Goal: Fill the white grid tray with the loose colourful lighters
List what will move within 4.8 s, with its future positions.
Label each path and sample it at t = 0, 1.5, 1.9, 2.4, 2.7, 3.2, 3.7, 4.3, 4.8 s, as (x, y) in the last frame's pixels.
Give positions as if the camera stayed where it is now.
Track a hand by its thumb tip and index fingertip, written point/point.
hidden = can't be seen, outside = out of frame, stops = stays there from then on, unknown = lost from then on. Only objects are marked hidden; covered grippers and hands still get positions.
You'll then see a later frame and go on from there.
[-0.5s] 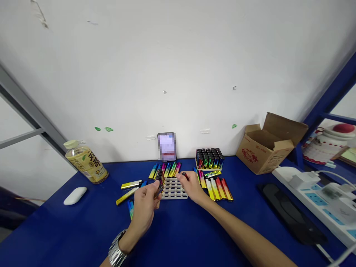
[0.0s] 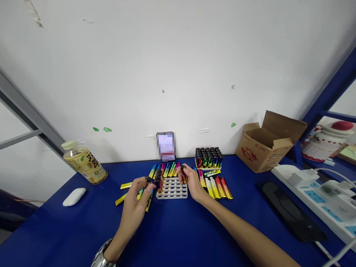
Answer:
blue and yellow lighter: (150, 182) (153, 191) (154, 190) (154, 190) (156, 190) (156, 190) (156, 190) (156, 190) hidden
pink and yellow lighter: (181, 174) (168, 174) (166, 176) (166, 175) (165, 177) (165, 177) (165, 177) hidden hidden
white and yellow lighter: (122, 199) (122, 199) (122, 199) (122, 199) (125, 198) (129, 196) (113, 183) (132, 188) (164, 188)
blue and yellow lighter: (129, 213) (129, 213) (129, 213) (129, 213) (129, 213) (129, 213) (151, 197) (170, 183) (182, 172)
left hand: (154, 184)/(150, 182) (159, 191)/(157, 190) (159, 191)/(156, 191) (160, 191)/(157, 192) (135, 182)/(137, 184) (131, 193)/(129, 198) (115, 183)/(116, 184) (130, 174)/(139, 181) (166, 174)/(167, 193)
right hand: (183, 169)/(179, 174) (162, 176)/(165, 175) (161, 179)/(167, 180) (163, 178)/(169, 179) (167, 172)/(173, 177) (176, 168)/(177, 168) (126, 222)/(129, 214) (164, 185)/(160, 186) (175, 167)/(184, 180)

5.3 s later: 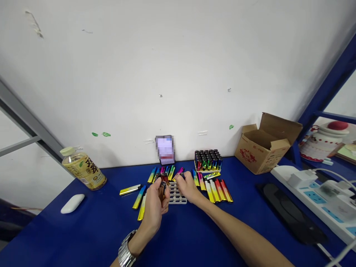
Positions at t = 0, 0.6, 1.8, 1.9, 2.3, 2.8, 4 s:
blue and yellow lighter: (180, 178) (178, 179) (167, 175) (167, 177) (168, 182) (169, 182) hidden
blue and yellow lighter: (139, 198) (139, 198) hidden hidden hidden hidden (149, 184)
white and yellow lighter: (142, 208) (142, 208) (142, 208) (142, 208) (142, 208) hidden (161, 177)
left hand: (161, 177)/(166, 195) (155, 174)/(163, 188) (160, 178)/(160, 176) (158, 179)/(162, 176) (144, 178)/(145, 178) unknown

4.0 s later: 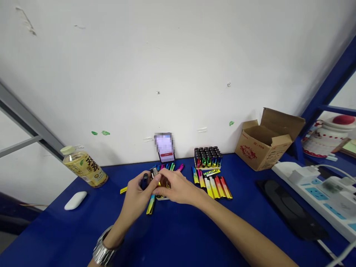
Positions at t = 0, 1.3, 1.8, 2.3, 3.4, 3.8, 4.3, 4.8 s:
blue and yellow lighter: (145, 182) (158, 211) (158, 213) hidden (152, 208) (156, 199) (161, 198) (164, 195)
white and yellow lighter: (155, 175) hidden (177, 201) (174, 197) (164, 195) (164, 192) hidden hidden
left hand: (159, 175)/(151, 186) (167, 200)/(166, 212) (167, 200)/(169, 212) unknown

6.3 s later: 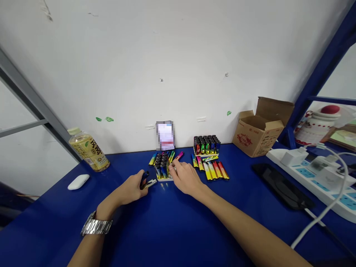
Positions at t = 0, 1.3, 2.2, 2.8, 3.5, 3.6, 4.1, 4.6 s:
blue and yellow lighter: (144, 179) (162, 177) (163, 186) (158, 182) (164, 171) stops
white and yellow lighter: (150, 183) (187, 161) (171, 158) (170, 157) (178, 157) (177, 158) (174, 158) (171, 161)
left hand: (147, 187)/(143, 182) (169, 176)/(166, 186) (163, 175)/(162, 192) (154, 170)/(166, 183) (153, 170)/(154, 169) (154, 170)/(156, 170) (153, 170)/(155, 170) (149, 167)/(150, 168)
right hand: (171, 166)/(172, 169) (189, 150)/(187, 165) (169, 157)/(168, 160) (172, 156)/(174, 153) (178, 156)/(178, 159) (178, 159)/(177, 161) (167, 166)/(177, 164) (179, 145)/(169, 130)

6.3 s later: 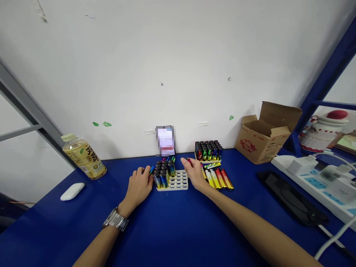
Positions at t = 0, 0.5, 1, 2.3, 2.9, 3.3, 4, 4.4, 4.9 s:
pink and yellow lighter: (189, 162) (190, 163) (179, 170) (171, 173) (171, 173) (171, 173) hidden hidden hidden
blue and yellow lighter: (151, 171) (151, 171) (150, 172) (160, 177) (149, 184) (153, 184) (176, 170) (172, 176) (171, 178)
blue and yellow lighter: hidden hidden hidden (181, 164) (182, 166) (181, 166) (194, 169) (182, 173) (181, 175)
left hand: (149, 175)/(150, 171) (150, 175)/(150, 173) (150, 175)/(149, 172) (164, 179)/(168, 172) (157, 177)/(149, 193) (161, 179)/(154, 193) (152, 178)/(148, 172) (154, 170)/(157, 169) (154, 170)/(157, 169)
right hand: (183, 159)/(187, 169) (183, 160)/(190, 170) (174, 168)/(179, 173) (182, 166)/(176, 165) (180, 165)/(179, 170) (179, 167)/(180, 173) (182, 165)/(182, 166) (174, 173)/(172, 168) (168, 177)/(175, 177)

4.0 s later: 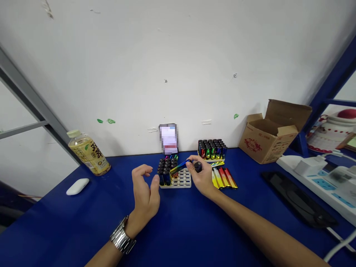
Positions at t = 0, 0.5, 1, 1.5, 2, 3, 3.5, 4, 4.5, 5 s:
blue and yellow lighter: (179, 168) (175, 174) (174, 176) (174, 174) (174, 174) hidden hidden hidden hidden hidden
blue and yellow lighter: (197, 167) (185, 171) (184, 173) (193, 167) (187, 170) (174, 176) stops
shiny yellow gradient lighter: (217, 164) (217, 164) (217, 164) (217, 164) (217, 164) (217, 164) (217, 164) (210, 162) (197, 153) (195, 163)
left hand: (155, 175)/(152, 169) (157, 168)/(160, 166) stops
right hand: (186, 163)/(185, 164) (177, 171)/(175, 165) (172, 174)/(177, 175) (188, 166)/(195, 175) unknown

